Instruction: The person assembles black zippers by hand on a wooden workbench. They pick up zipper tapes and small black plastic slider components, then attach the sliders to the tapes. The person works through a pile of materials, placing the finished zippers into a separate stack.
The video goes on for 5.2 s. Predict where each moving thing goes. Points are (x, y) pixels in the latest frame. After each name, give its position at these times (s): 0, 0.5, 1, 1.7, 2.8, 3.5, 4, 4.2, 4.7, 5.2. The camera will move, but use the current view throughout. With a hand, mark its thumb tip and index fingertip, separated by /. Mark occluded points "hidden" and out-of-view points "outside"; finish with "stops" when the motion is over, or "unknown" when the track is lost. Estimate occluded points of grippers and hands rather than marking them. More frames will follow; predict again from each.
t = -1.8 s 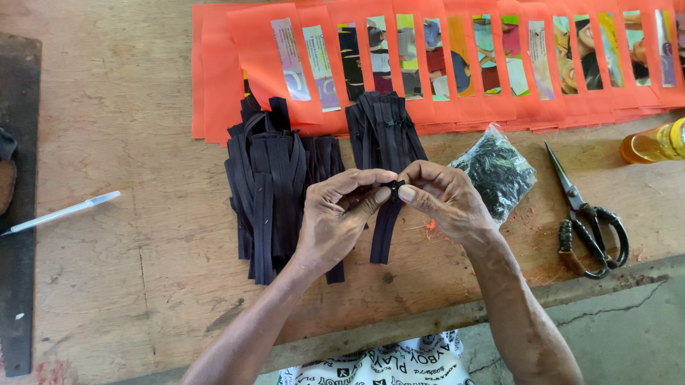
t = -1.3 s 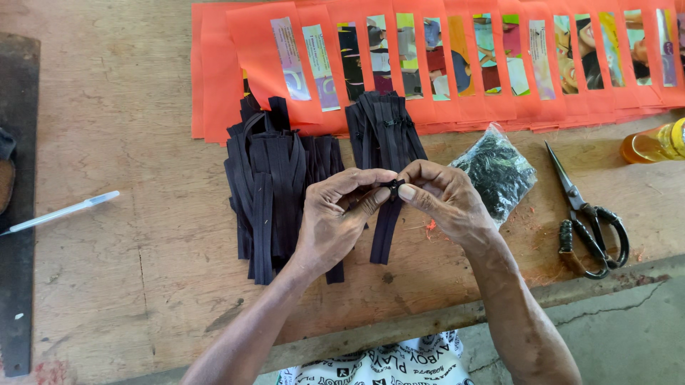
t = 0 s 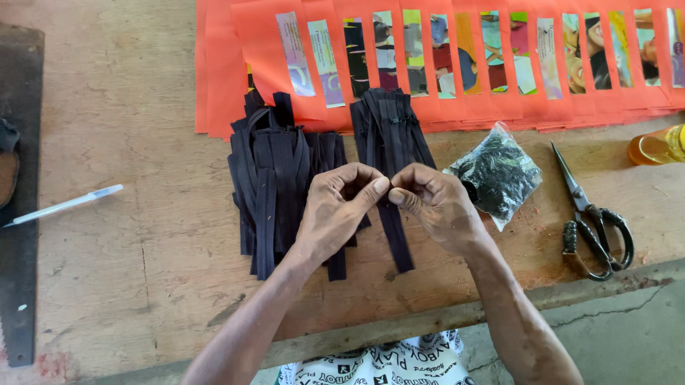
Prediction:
black zipper tape: (394, 231) (390, 236) (390, 231) (384, 226) (395, 150) hidden hidden hidden hidden hidden
black zipper tape: hidden hidden hidden hidden hidden hidden (366, 157) (367, 158) (421, 203) (409, 250)
left hand: (383, 182)/(385, 187) (382, 185)/(379, 193) (337, 155)/(382, 185) (384, 182)/(384, 185) (323, 148)/(325, 135) (309, 145)/(311, 129) (363, 161)/(361, 141) (363, 159)/(362, 145) (428, 215)/(429, 196) (413, 209)/(410, 212)
right hand: (389, 195)/(390, 193) (385, 193)/(392, 191) (393, 187)/(403, 187) (391, 196)/(398, 192) (402, 137)/(404, 121) (340, 156)/(339, 130) (392, 132)/(374, 121) (377, 153)/(372, 142) (447, 201)/(438, 192) (419, 218)/(422, 213)

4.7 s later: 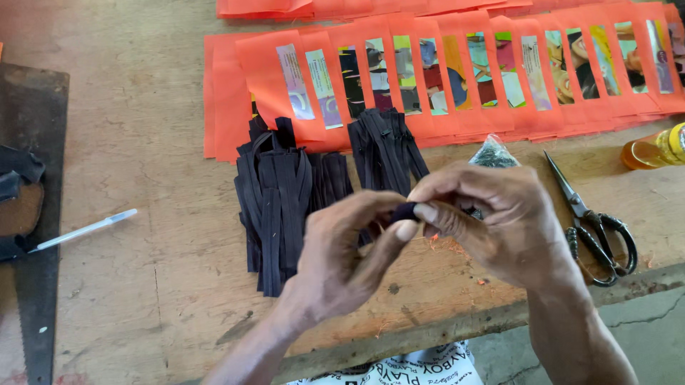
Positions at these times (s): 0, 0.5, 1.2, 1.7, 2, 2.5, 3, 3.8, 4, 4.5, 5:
black zipper tape: (400, 216) (398, 262) (383, 235) (382, 229) (376, 234) (369, 231) (371, 232) (367, 240) stops
small black zipper slider: hidden hidden hidden (414, 198) (393, 209) (396, 197) (379, 198) stops
left hand: (408, 226)/(409, 209) (401, 222)/(398, 225) (377, 210)/(378, 199) (374, 210)/(366, 191) (377, 210)/(375, 193) (366, 202)/(363, 191) (368, 202)/(365, 196) (373, 209)/(356, 189) (371, 207)/(353, 190) stops
right hand: (424, 212)/(415, 205) (407, 231)/(410, 225) (421, 199)/(423, 189) (421, 200)/(424, 194) (406, 214)/(401, 201) (403, 198)/(399, 188) (386, 200)/(385, 188) (385, 202)/(381, 192) stops

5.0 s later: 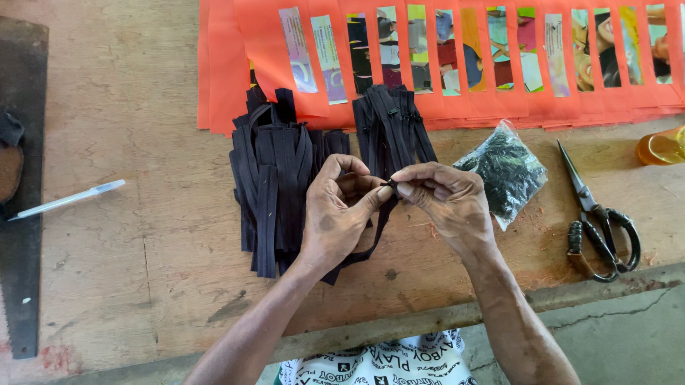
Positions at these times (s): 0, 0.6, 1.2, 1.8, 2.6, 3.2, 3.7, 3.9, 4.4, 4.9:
small black zipper slider: (392, 184) (407, 175) (394, 181) (390, 182) (392, 185) stops
left hand: (388, 189)/(367, 176) (383, 188)/(373, 176) (388, 187)/(364, 174) (387, 189)/(363, 177) (384, 188)/(387, 175) (389, 193)/(397, 181) (390, 194)/(397, 179) (389, 194)/(397, 178) (390, 193)/(394, 169) (389, 192)/(394, 180)
right hand: (402, 189)/(399, 176) (416, 179)/(418, 165) (404, 184)/(402, 170) (400, 189)/(397, 175) (409, 193)/(408, 192) (405, 196)/(405, 197) (404, 193)/(403, 193) stops

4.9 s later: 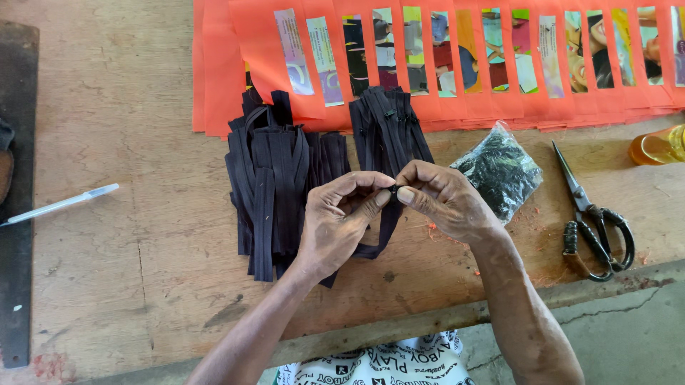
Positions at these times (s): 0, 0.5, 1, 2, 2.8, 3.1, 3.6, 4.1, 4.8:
black zipper tape: (385, 228) (385, 228) (387, 227) (381, 218) (388, 218) (391, 218) (384, 228) (384, 217) (395, 152)
small black zipper slider: (393, 192) (393, 194) (387, 197) hidden (388, 180) (388, 179) hidden hidden (400, 132)
left hand: (386, 196)/(391, 184) (387, 196)/(387, 181) (372, 178)/(385, 192) (360, 165)/(378, 174) (342, 159)/(384, 173) (344, 163)/(384, 176) (376, 185)/(378, 187) (355, 172)/(379, 177) (350, 163)/(363, 152)
right hand: (399, 194)/(397, 195) (396, 195)/(400, 195) (390, 202)/(396, 201) (382, 194)/(389, 192) (390, 178)/(397, 179) (392, 178)/(394, 178) (385, 209)/(382, 201) (390, 202)/(392, 195) (407, 135)/(407, 128)

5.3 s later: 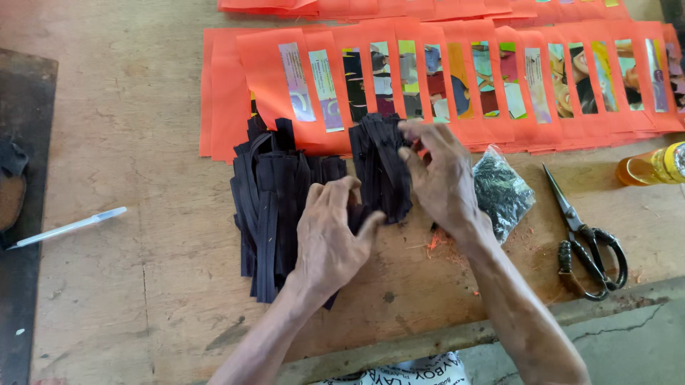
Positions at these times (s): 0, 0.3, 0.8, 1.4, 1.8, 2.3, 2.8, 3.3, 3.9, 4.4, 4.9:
black zipper tape: hidden (356, 220) (403, 261) (398, 268) (396, 267) (391, 231) (401, 265) (396, 249) (392, 244) (389, 248) (384, 251)
small black zipper slider: hidden hidden hidden hidden hidden hidden hidden (436, 213) (406, 217) (391, 200) (387, 203)
left hand: (379, 217)/(356, 185) (365, 215)/(363, 193) (404, 224)/(403, 220) (401, 230)/(398, 228) (398, 227)/(397, 226) (369, 193)/(378, 203) (395, 225)/(400, 218) (395, 215)/(393, 202) (388, 209)/(380, 189) (385, 210)/(375, 189) (385, 214)/(370, 194)
right hand: (401, 152)/(401, 126) (411, 192)/(409, 174) (410, 229)/(411, 216) (407, 231)/(414, 224) (405, 231)/(413, 224) (439, 208)/(434, 200) (453, 220)/(446, 214) (445, 221)/(447, 211) (416, 222)/(416, 216) (398, 204)/(397, 189) (398, 205)/(394, 194)

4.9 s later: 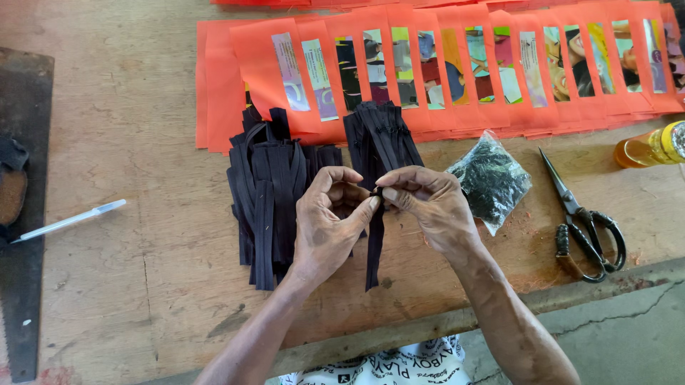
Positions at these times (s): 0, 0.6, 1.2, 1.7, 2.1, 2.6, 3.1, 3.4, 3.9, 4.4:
left hand: (374, 201)/(359, 182) (372, 199)/(375, 185) (373, 202)/(376, 188) (376, 204)/(381, 193) (375, 205)/(380, 190) (377, 207)/(379, 187) (376, 207)/(382, 193) (377, 205)/(381, 197) (365, 187)/(377, 197) (367, 191)/(369, 197)
right hand: (388, 193)/(384, 183) (390, 200)/(384, 180) (391, 204)/(389, 205) (391, 204)/(387, 205) (391, 202)/(389, 204) (392, 203)/(388, 205) (390, 203)/(387, 205) (390, 205)/(386, 204) (385, 207)/(387, 209) (371, 218)/(376, 205)

